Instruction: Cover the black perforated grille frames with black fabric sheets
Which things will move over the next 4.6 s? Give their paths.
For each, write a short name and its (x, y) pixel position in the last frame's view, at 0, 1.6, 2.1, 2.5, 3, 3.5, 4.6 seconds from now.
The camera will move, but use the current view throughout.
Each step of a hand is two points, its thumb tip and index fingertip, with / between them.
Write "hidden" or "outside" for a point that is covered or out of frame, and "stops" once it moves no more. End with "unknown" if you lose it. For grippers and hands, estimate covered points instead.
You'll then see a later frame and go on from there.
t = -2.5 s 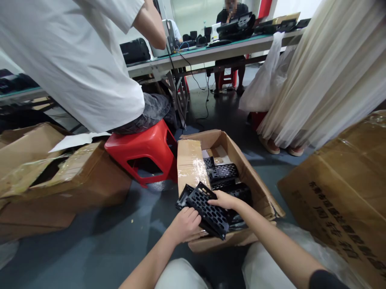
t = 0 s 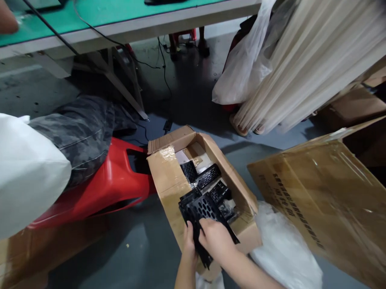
stack of black perforated grille frames: (204, 223) hidden hidden hidden hidden hidden outside

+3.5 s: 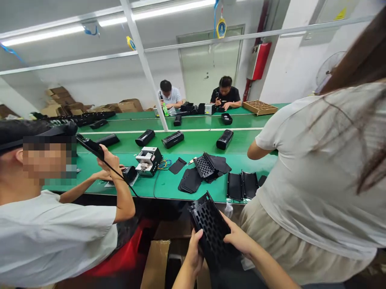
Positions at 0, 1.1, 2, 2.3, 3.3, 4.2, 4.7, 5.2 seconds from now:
stack of black perforated grille frames: (212, 230) (195, 182) (197, 162) (196, 165) (196, 167) (196, 152) stops
black fabric sheet: hidden hidden hidden hidden (191, 175) (187, 166) (191, 162) (199, 161)
left hand: (202, 230)/(204, 223) (201, 200)/(196, 198) (193, 179)/(191, 182) (196, 184)/(195, 188) (189, 182)/(186, 180) (180, 165)/(181, 165) (178, 155)/(178, 156) unknown
right hand: (228, 243)/(215, 210) (212, 192)/(214, 190) (213, 173)/(215, 173) (215, 177)/(217, 176) (214, 184)/(223, 175) (208, 172)/(209, 171) (204, 158)/(202, 158) (212, 156)/(212, 154)

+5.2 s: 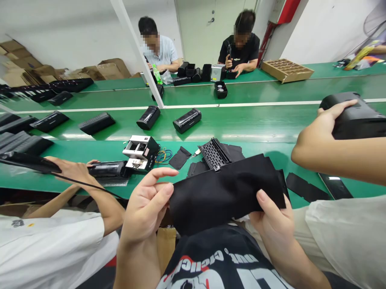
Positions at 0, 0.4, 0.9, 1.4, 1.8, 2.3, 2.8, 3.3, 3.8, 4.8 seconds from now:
black fabric sheet: (226, 193) (209, 185) (201, 191) (206, 191) (212, 186) (210, 181) (218, 172) (230, 182) (219, 176) (222, 185)
right hand: (257, 190)/(251, 177) (231, 179)/(234, 166) (207, 211)/(205, 202) (216, 191)/(213, 196) (228, 177)/(228, 182) (224, 174)/(222, 179) (241, 168)/(239, 170) (245, 173)/(240, 172) (236, 174)/(230, 170) (236, 184)/(240, 184)

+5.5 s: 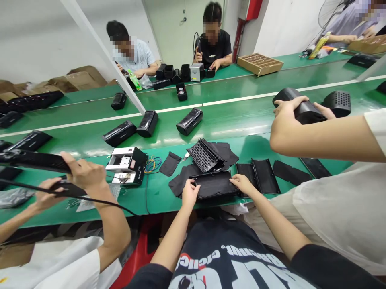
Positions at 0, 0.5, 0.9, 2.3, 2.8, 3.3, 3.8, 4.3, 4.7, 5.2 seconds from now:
black perforated grille frame: (214, 186) (213, 185) (214, 183) (248, 146) (251, 145) stops
black fabric sheet: (215, 186) (213, 185) (214, 183) (248, 146) (251, 145) stops
black fabric sheet: hidden hidden (178, 182) (182, 186) (173, 180) (197, 217) (226, 251) (198, 212) (197, 204) (202, 182)
left hand: (199, 186)/(195, 182) (194, 183)/(193, 179) (194, 183)/(189, 175) (176, 190)/(170, 186) (173, 178)/(172, 173) (174, 212)/(171, 185) (172, 248)/(174, 225) (192, 205)/(196, 196) (197, 205)/(201, 201) (178, 188)/(179, 186)
right hand: (230, 180)/(232, 182) (230, 177)/(232, 178) (233, 177)/(232, 174) (254, 147)/(252, 149) (206, 187)/(202, 185) (225, 198)/(215, 186) (257, 218)/(241, 202) (213, 204)/(211, 189) (200, 206)/(203, 209) (229, 172)/(227, 173)

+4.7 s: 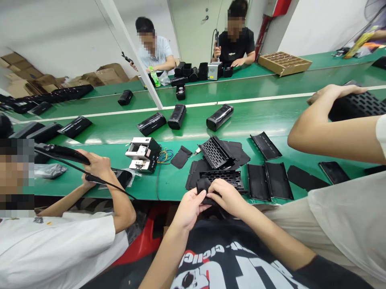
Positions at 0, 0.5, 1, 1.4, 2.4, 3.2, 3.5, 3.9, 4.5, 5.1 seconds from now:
black perforated grille frame: hidden hidden hidden hidden (221, 182) (223, 182) (222, 181) (221, 181) (218, 179) (211, 180)
black fabric sheet: (206, 191) (211, 174) (236, 173) (221, 173) (221, 180) (223, 182) (222, 181) (221, 181) (217, 179) (211, 180)
left hand: (207, 191)/(210, 189) (189, 177)/(190, 175) (184, 172)/(178, 169) (203, 176)/(209, 174) (208, 178)/(208, 182) (207, 182)/(205, 180) (206, 182)/(205, 179) (204, 183)/(201, 178) (200, 178)/(196, 182) (194, 179)/(189, 185)
right hand: (209, 193)/(211, 196) (240, 167)/(238, 169) (249, 163)/(245, 162) (236, 163)/(230, 161) (233, 180)/(239, 185) (238, 181)/(242, 180) (236, 180)/(240, 180) (235, 179)/(238, 180) (231, 176)/(238, 181) (227, 175)/(233, 181)

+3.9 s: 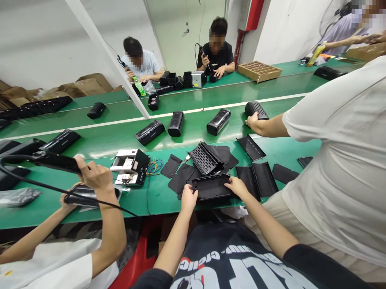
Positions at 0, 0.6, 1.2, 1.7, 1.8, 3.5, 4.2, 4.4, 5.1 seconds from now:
black perforated grille frame: (212, 189) (207, 188) (201, 190) (200, 187) (201, 187) (253, 151) stops
black fabric sheet: (212, 189) (207, 188) (201, 190) (200, 187) (201, 187) (253, 151) stops
black fabric sheet: hidden hidden hidden (181, 176) (181, 176) (180, 181) (184, 180) (193, 189) (198, 193)
left hand: (196, 192)/(192, 187) (191, 188)/(188, 193) (185, 189)/(181, 196) (185, 188)/(183, 193) (185, 187)/(184, 191) (177, 189)/(168, 188) (180, 175)/(178, 176) (194, 181)/(191, 182) (196, 188)/(195, 185)
right hand: (226, 185)/(229, 185) (221, 182)/(229, 186) (217, 182)/(224, 187) (219, 180)/(223, 184) (220, 179)/(224, 183) (255, 154)/(258, 154) (212, 180)/(210, 176) (194, 192)/(196, 188) (202, 186)/(203, 189)

